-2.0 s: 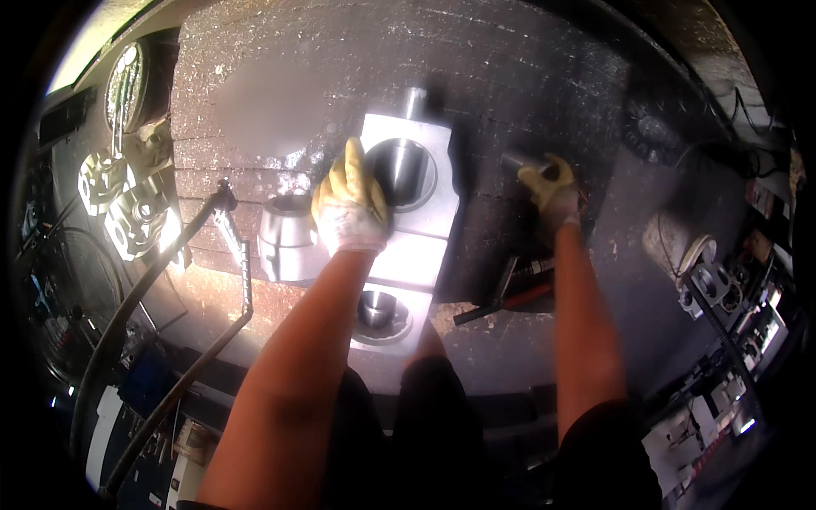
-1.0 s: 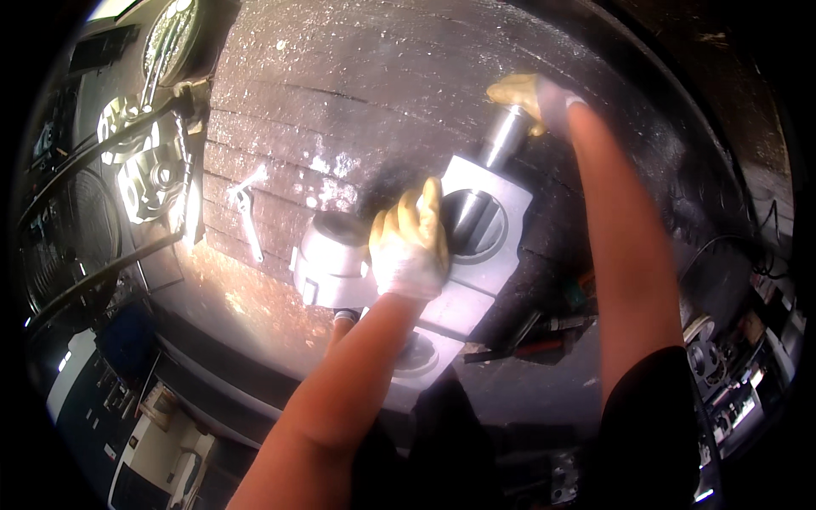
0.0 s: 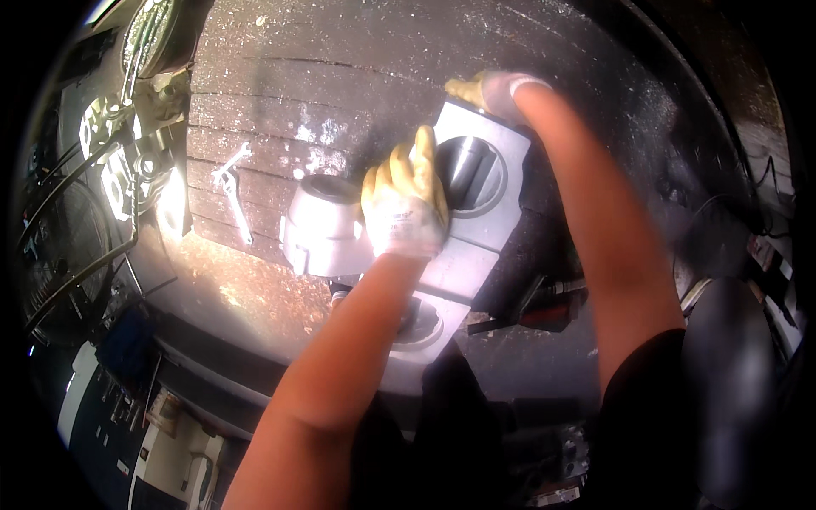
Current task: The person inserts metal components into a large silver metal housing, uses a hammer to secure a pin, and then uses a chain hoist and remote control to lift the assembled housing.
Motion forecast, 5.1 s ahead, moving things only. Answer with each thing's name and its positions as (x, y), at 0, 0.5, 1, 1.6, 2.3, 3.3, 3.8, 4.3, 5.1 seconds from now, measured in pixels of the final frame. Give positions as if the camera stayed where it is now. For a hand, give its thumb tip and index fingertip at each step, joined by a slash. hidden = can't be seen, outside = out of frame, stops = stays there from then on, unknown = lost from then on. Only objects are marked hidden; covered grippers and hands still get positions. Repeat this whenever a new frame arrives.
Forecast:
chain hoist hook with two lifting rods: (77, 223) (77, 223) (77, 223) (77, 223) (77, 223) (77, 223) (77, 223) outside outside
left hand: (430, 179)/(422, 127) (442, 193)/(433, 152) (413, 344)/(402, 322) (408, 347)/(406, 322) (342, 282)/(334, 276) (168, 416)/(185, 414) unknown
right hand: (449, 91)/(476, 93) (511, 84)/(503, 84) (479, 94)/(488, 79) (517, 98)/(522, 81) (471, 361)/(456, 363) (519, 363)/(500, 365) (517, 384)/(497, 376) (420, 437)/(420, 429) (469, 412)/(460, 398)

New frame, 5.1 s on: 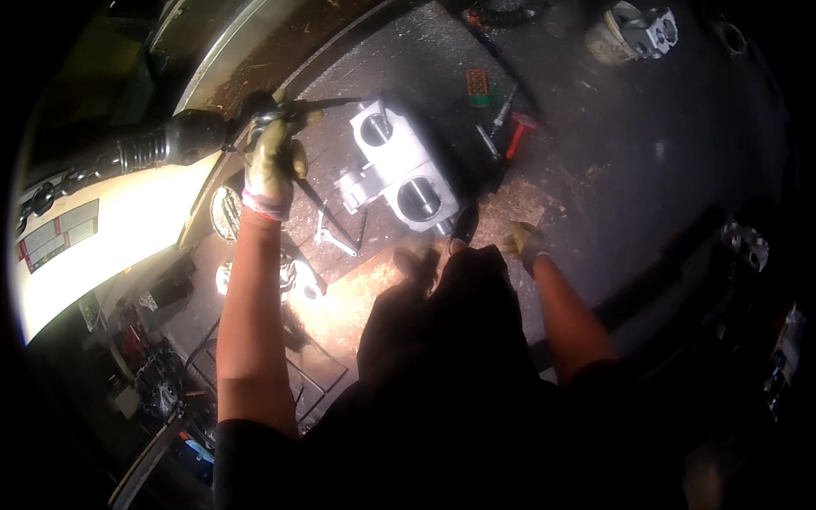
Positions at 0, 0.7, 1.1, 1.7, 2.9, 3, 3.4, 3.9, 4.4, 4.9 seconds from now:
chain hoist hook with two lifting rods: (261, 117) (293, 121) (268, 209) (214, 353) (279, 142) (279, 136) (304, 107) (296, 107) (314, 118) (347, 103)
orange and green remote control: (477, 87) (477, 87) (477, 87) (472, 80) (623, 206) (624, 216) (593, 274) (609, 282) (594, 261) (594, 262)
left hand: (274, 123)/(291, 102) (270, 137)/(283, 110) (271, 168)/(285, 142) (247, 191)/(252, 169) (305, 162)/(316, 130) (305, 160)/(315, 128) (312, 151)/(325, 121) (307, 137)/(318, 107) (331, 122)/(338, 96) (384, 135)/(384, 106)
right hand: (510, 221)/(508, 226) (576, 204)/(573, 209) (543, 150)/(540, 156) (463, 98)/(486, 93) (624, 169)/(594, 156) (622, 177)/(595, 164) (611, 228)/(591, 215) (603, 223)/(585, 212) (593, 229)/(581, 214) (601, 235)/(586, 228)

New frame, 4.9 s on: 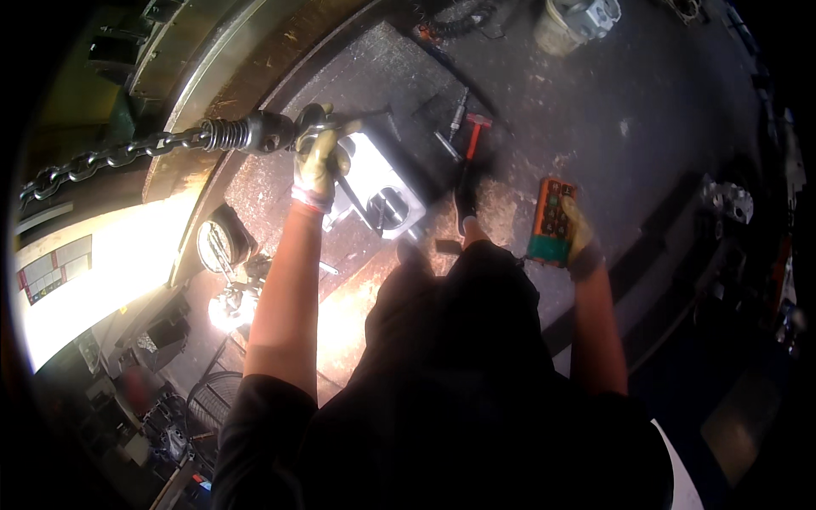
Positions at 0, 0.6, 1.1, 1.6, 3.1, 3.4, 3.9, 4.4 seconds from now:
large silver metal housing: (366, 178) (366, 178) (366, 178) (366, 178) (366, 178) (363, 180) (364, 196) (353, 191)
cylindrical steel sleeve: (332, 128) (332, 128) (332, 128) (332, 128) (332, 128) (332, 128) (324, 137) (317, 138)
chain hoist hook with two lifting rods: (315, 125) (331, 135) (335, 134) (329, 143) (263, 244) (258, 251) (269, 224) (235, 196)
orange and green remote control: (553, 222) (559, 214) (552, 203) (534, 184) (412, 107) stops
left hand: (331, 133)/(333, 112) (350, 130)/(351, 113) (359, 122)/(356, 108) (354, 121)/(354, 108) (330, 132)/(321, 118) (330, 130)/(316, 122) (312, 135)/(310, 122) (262, 153)/(276, 133)
right hand: (565, 204)/(551, 201) (569, 198)/(556, 198) (563, 188)/(553, 187) (542, 170)/(532, 175) (418, 172)/(419, 177) (391, 184)/(395, 194) (389, 206)/(392, 205) (383, 201)/(392, 195)

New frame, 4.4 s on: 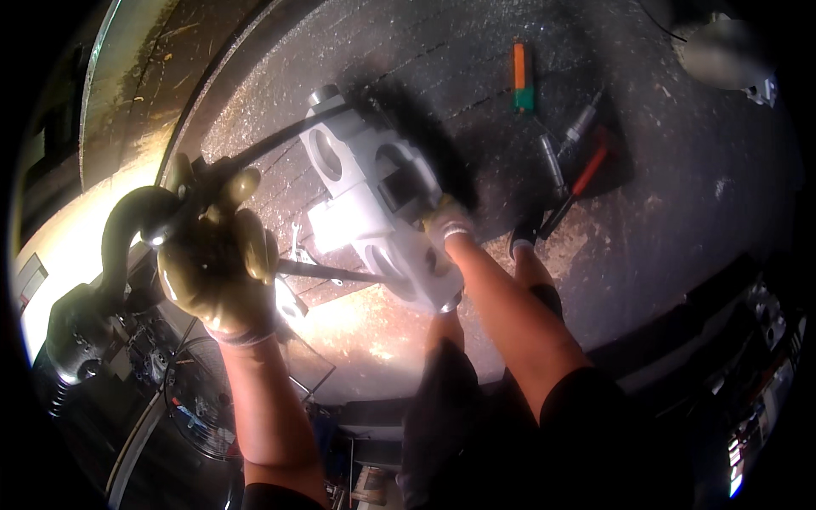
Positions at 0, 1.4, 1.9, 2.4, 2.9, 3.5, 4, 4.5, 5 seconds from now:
large silver metal housing: (380, 204) (336, 225) (271, 271) (243, 270) (264, 254) (251, 270) (272, 278) (270, 264) (265, 272)
cylindrical steel sleeve: (325, 96) (193, 214) (119, 340) (153, 297) (174, 267) hidden hidden hidden (229, 198)
chain hoist hook with two lifting rods: (172, 217) (175, 329) stops
left hand: (152, 248)/(190, 153) (383, 287)/(372, 287) (311, 320)/(314, 311) (294, 295)/(295, 291) (316, 294)/(315, 289) (323, 283)/(314, 289) (322, 280)/(319, 277) (325, 276)/(326, 271) (338, 290)/(325, 285)
right hand: (424, 212)/(438, 199) (406, 230)/(424, 227) (324, 278)/(351, 277) (292, 264)/(313, 255) (316, 263)/(333, 249) (265, 235)/(259, 196) (270, 192)/(247, 199) (275, 194)/(255, 197) (293, 200)/(270, 197)

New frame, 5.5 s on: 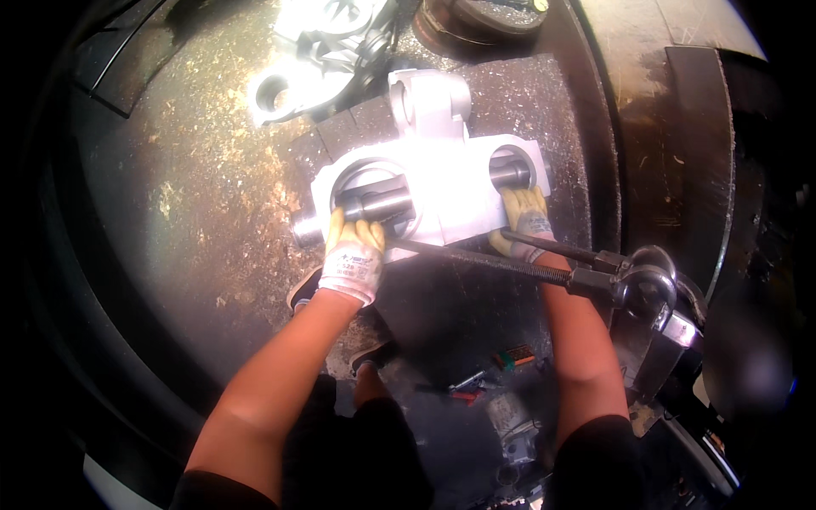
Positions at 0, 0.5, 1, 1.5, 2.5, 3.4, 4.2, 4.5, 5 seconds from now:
large silver metal housing: (440, 191) (439, 243) (435, 308) (454, 290) (487, 259) (498, 224) (507, 224) (502, 227) (501, 222)
cylindrical steel sleeve: hidden hidden hidden hidden hidden hidden (616, 226) (608, 222) (595, 217)
chain hoist hook with two lifting rods: (640, 287) (640, 287) (640, 287) (640, 287) (640, 287) (747, 164) (701, 299) (695, 271) (662, 159)
left hand: (377, 255)/(372, 225) (368, 281)/(368, 271) (371, 331)/(378, 313) (401, 267)/(402, 236) (424, 216)/(507, 196) (485, 163)/(465, 142) (514, 196)/(486, 171) (508, 200)/(485, 169) (507, 199)/(487, 172)
right hand: (502, 232)/(510, 192) (482, 293)/(500, 261) (489, 362)/(497, 326) (546, 309)/(537, 284) (564, 230)/(552, 232) (607, 224)/(598, 214) (625, 260)/(615, 254) (621, 256)/(615, 247) (563, 263)/(559, 261)

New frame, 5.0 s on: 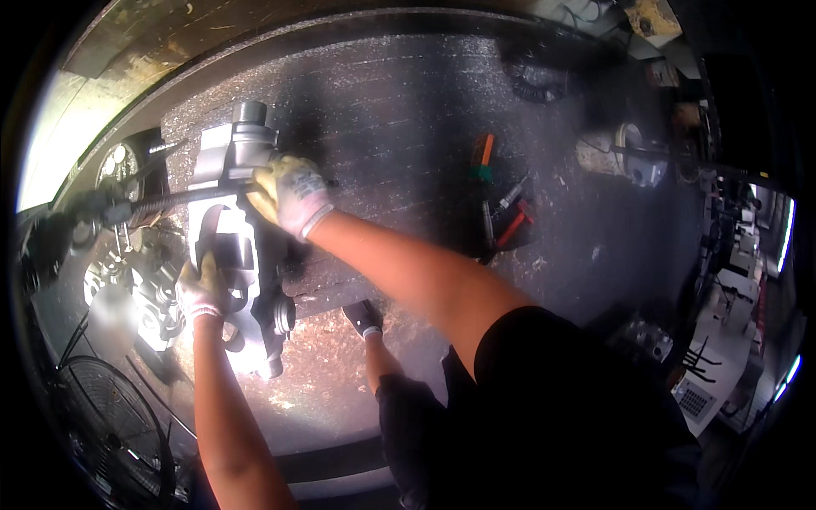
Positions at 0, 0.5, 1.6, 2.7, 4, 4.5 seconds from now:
large silver metal housing: (240, 236) (242, 241) (227, 248) (233, 248) (235, 243) (243, 244)
chain hoist hook with two lifting rods: (115, 210) (119, 273) (77, 300) (52, 331) hidden (83, 156)
orange and green remote control: (485, 157) (485, 157) (472, 174) (461, 184) stops
left hand: (205, 257)/(201, 258) (199, 253)/(193, 255) (190, 266)/(179, 269) (201, 263)/(194, 261) (203, 253)/(198, 257) (211, 248)/(207, 252)
right hand: (249, 198)/(261, 186) (261, 221)/(263, 196) (472, 144)/(483, 152) (306, 195)/(298, 159) (289, 173)/(286, 159) (277, 188)/(293, 150)

